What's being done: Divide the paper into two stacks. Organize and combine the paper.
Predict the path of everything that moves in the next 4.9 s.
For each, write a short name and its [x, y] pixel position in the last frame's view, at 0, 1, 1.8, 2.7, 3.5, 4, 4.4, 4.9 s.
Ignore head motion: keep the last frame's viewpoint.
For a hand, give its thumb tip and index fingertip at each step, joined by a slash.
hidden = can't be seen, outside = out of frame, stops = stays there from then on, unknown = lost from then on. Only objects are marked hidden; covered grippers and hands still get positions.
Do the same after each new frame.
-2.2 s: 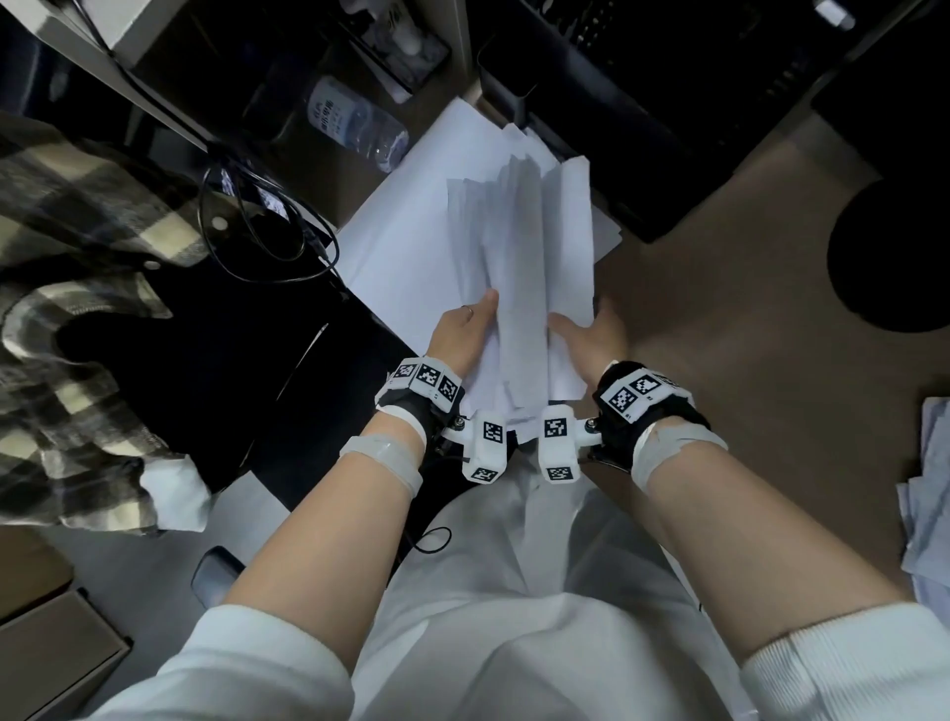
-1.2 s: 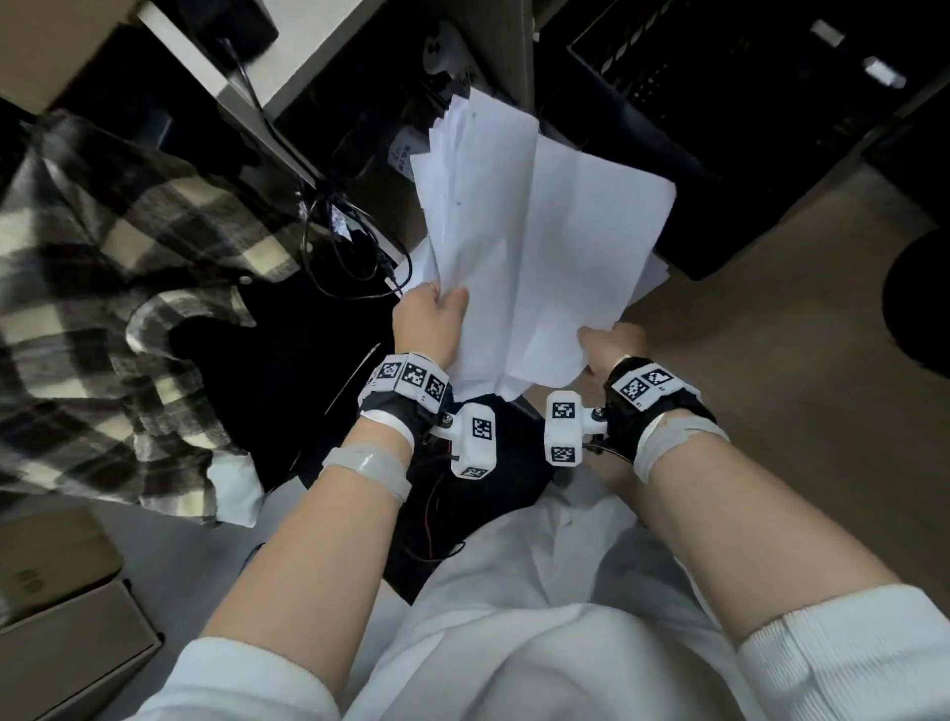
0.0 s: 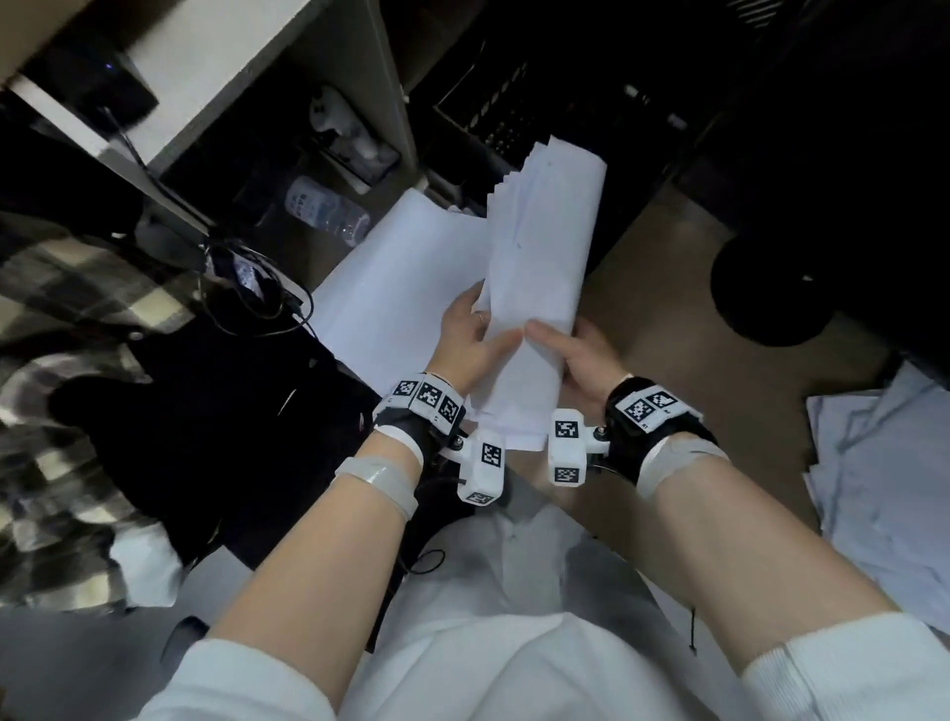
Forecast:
folded bundle of white papers: [534, 282] [702, 429] [693, 410] [698, 426] [555, 358] [560, 355] [586, 356] [628, 364]
hole-punched printed text sheet: hidden hidden hidden [758, 458] [668, 401] [615, 385] [641, 402] [620, 381]
left hand: [527, 331]/[519, 320] [702, 439]/[696, 454] [694, 422]/[676, 437] [719, 460]/[691, 479] [564, 397]/[554, 412] [558, 392]/[538, 405] [581, 390]/[561, 397] [631, 364]/[614, 396]
right hand: [521, 325]/[525, 324] [729, 456]/[716, 435] [683, 458]/[702, 439] [708, 480]/[709, 476] [689, 449]/[680, 458] [604, 441]/[595, 450] [609, 457]/[610, 460] [630, 414]/[651, 407]

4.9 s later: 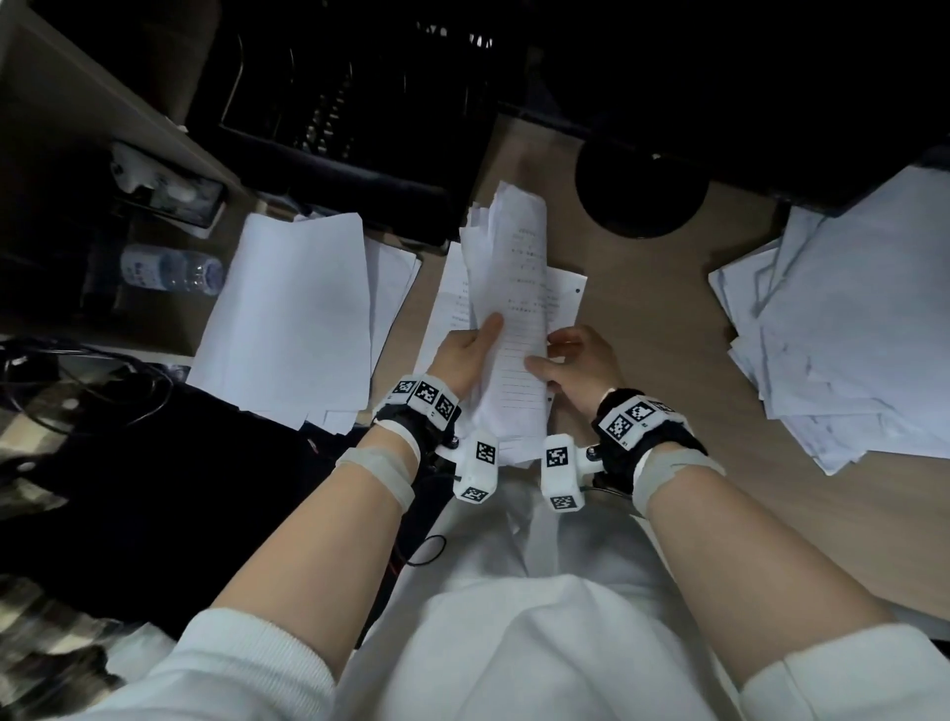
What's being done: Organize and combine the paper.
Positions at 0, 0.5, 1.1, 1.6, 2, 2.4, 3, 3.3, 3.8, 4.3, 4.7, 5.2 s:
folded bundle of white papers: [508, 312] [527, 320] [544, 323] [550, 325] [550, 326] [539, 316] [411, 296] [361, 322] [422, 289] [428, 289] [450, 312] [412, 324]
white sheet with faint writing: hidden hidden hidden hidden [613, 320] [636, 303] [598, 319] [499, 332] [527, 310] [527, 310] [527, 310] hidden
hole-punched sheet with small table: hidden hidden hidden hidden hidden hidden hidden hidden hidden [461, 261] [528, 314] [507, 351]
left hand: [502, 313]/[508, 349] [523, 322]/[534, 355] [567, 335]/[555, 355] [571, 347]/[554, 359] [556, 358]/[546, 369] [545, 356]/[533, 374] [425, 339]/[421, 356] [367, 366]/[367, 390] [416, 319]/[398, 368] [421, 311]/[407, 342] [438, 340]/[423, 363] [401, 353]/[382, 381]
right hand: [527, 361]/[550, 345] [524, 368]/[547, 331] [555, 372]/[558, 352] [579, 379]/[577, 359] [612, 360]/[624, 378] [679, 333]/[683, 337] [512, 355]/[532, 362] [450, 377]/[464, 379] [448, 345]/[468, 334] [514, 312]/[503, 322] [549, 340]/[551, 351] [525, 391]/[554, 389]

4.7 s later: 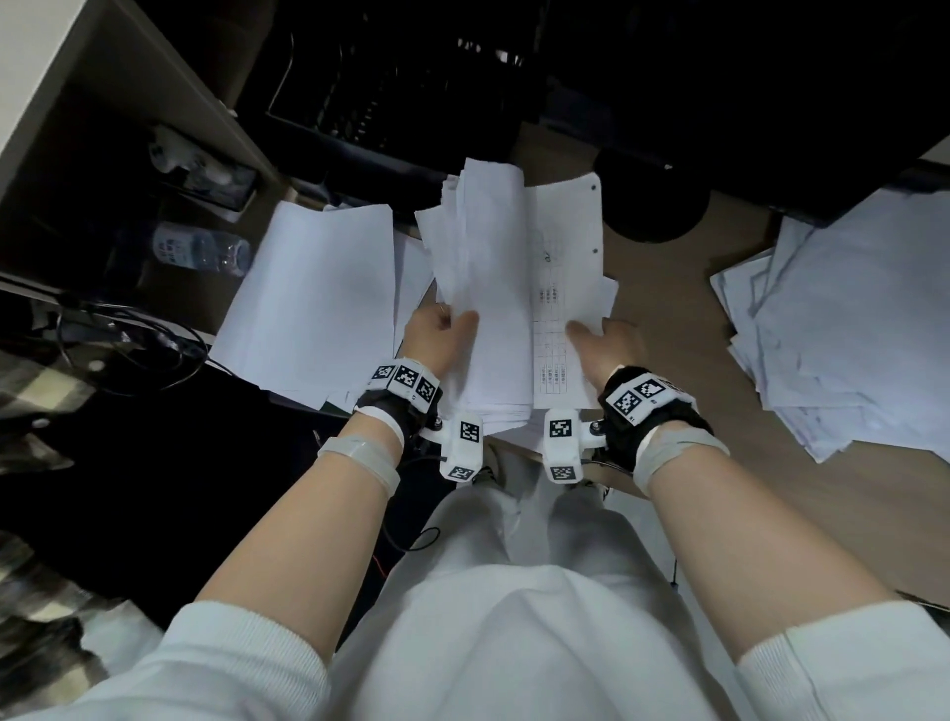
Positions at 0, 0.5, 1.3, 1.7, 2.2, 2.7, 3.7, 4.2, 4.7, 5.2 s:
folded bundle of white papers: [487, 290] [446, 303] [524, 305] [531, 335] [523, 330] [510, 322] [508, 300] [528, 301] [511, 308] [503, 318]
hole-punched sheet with small table: [566, 290] [533, 333] [590, 308] [590, 308] [590, 308] hidden hidden hidden hidden hidden
sheet with short printed text lines: hidden hidden hidden hidden [540, 316] [565, 311] [560, 303] stops
left hand: [473, 317]/[459, 338] [433, 331]/[416, 355] [523, 313]/[504, 344] [534, 363]/[524, 357] [535, 343]/[527, 356] [514, 344]/[507, 360] [525, 325]/[503, 334] [534, 321]/[526, 344] [519, 318]/[514, 351] [492, 344]/[484, 356]
right hand: [574, 322]/[574, 335] [543, 377]/[568, 378] [545, 324]/[548, 324] [529, 369]/[547, 359] [547, 356]/[581, 373] [586, 348]/[588, 362] [526, 352]/[549, 323] [532, 344]/[542, 323] [515, 361]/[535, 327] [583, 357]/[578, 362]

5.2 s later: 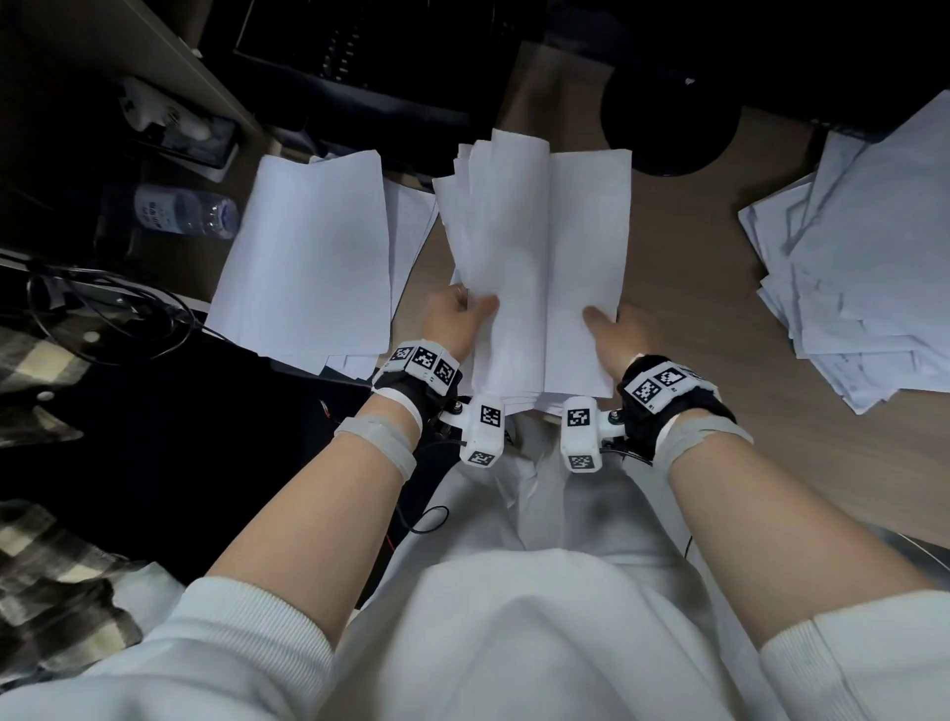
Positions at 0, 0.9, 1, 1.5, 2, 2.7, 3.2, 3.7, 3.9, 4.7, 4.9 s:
folded bundle of white papers: [502, 268] [314, 253] [245, 255] [259, 268] [305, 228] [305, 254] [326, 234] [283, 249] [213, 251] [228, 289] [234, 291]
blank white sheet: [588, 268] [396, 254] [340, 251] [287, 227] [159, 278] [159, 278] [159, 278] [159, 278] [159, 278] hidden hidden
blank white sheet: hidden hidden hidden hidden hidden hidden [346, 206] [389, 234] [340, 238] [312, 213] [312, 213]
left hand: [491, 297]/[484, 311] [316, 301]/[302, 328] [268, 308]/[255, 336] [275, 303]/[269, 333] [311, 253]/[342, 274] [327, 300]/[318, 318] [363, 258]/[370, 274] [301, 296]/[289, 318] [245, 300]/[229, 328] [248, 325]/[253, 355] [248, 329]/[259, 352]
right hand: [592, 307]/[588, 314] [469, 294]/[488, 314] [438, 291]/[460, 309] [360, 279]/[381, 258] [311, 294]/[341, 251] [433, 261]/[436, 279] [370, 259]/[404, 286] [449, 282]/[463, 294] [414, 285]/[420, 296] [388, 279]/[356, 271] [374, 280]/[351, 273]

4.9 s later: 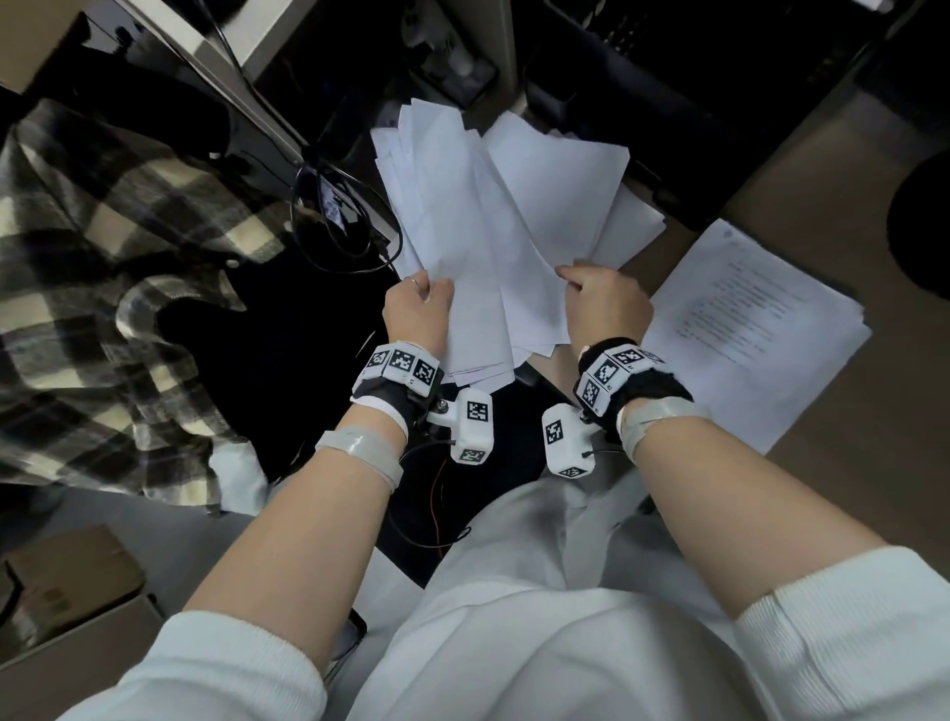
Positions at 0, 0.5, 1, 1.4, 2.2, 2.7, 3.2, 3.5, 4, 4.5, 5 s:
folded bundle of white papers: [448, 241] [438, 241] [519, 223] [729, 276] [877, 453] [763, 382] [806, 348] [923, 394] outside outside outside
blank white sheet: [522, 260] [542, 222] [483, 229] stops
printed form with full-page grid: hidden hidden hidden hidden [947, 505] [863, 437] [878, 450] [887, 546] stops
left hand: [445, 283]/[441, 306] [436, 279]/[434, 300] [518, 260]/[512, 302] [734, 295]/[712, 328] [881, 496]/[832, 495] [756, 419]/[728, 425] [787, 404]/[745, 394] [908, 462]/[840, 447] outside/[938, 499] [928, 388]/[897, 415] outside/[939, 295]
right hand: [584, 285]/[560, 268] [572, 275]/[566, 286] [559, 268]/[579, 244] [705, 357]/[748, 293] outside/[944, 552] [882, 498]/[861, 497] [887, 501]/[928, 511] [924, 454]/[920, 446] outside outside outside

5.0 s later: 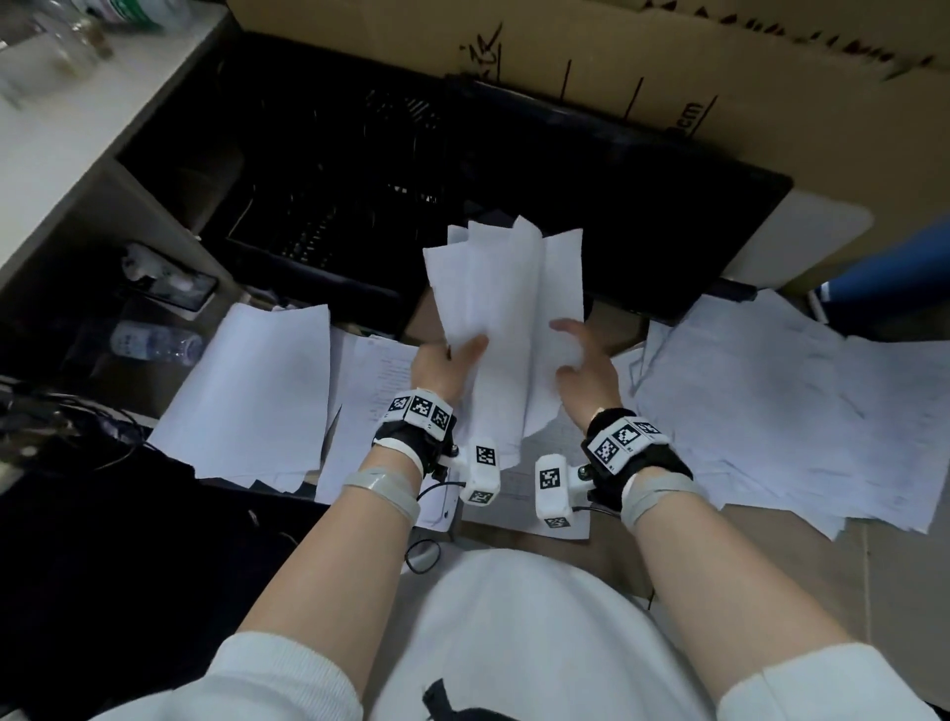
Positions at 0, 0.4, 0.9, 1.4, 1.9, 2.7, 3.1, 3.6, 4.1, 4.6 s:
folded bundle of white papers: [493, 327] [482, 334] [462, 353] [466, 392] [341, 397] [130, 422] [95, 410] [93, 387] [153, 359] [326, 304]
sheet with bold heading and table: [560, 305] [544, 326] [515, 331] [522, 366] [409, 358] [399, 385] stops
blank white sheet: hidden hidden hidden hidden [397, 307] [225, 355] [227, 364] [210, 365] [205, 377] [205, 377]
left hand: [491, 336]/[475, 346] [483, 340]/[472, 367] [465, 367]/[450, 392] [466, 405]/[456, 428] [349, 416]/[346, 439] [148, 458]/[162, 478] [120, 451]/[131, 473] [124, 430]/[132, 446] [168, 397]/[182, 404] [325, 348]/[316, 352]
right hand: [571, 375]/[549, 325] [570, 319]/[570, 345] [541, 352]/[559, 379] [534, 378]/[538, 398] [464, 358]/[454, 331] [346, 356]/[350, 350] [333, 374]/[340, 368] [322, 400]/[318, 405] [296, 392]/[299, 393] [417, 358]/[410, 373]

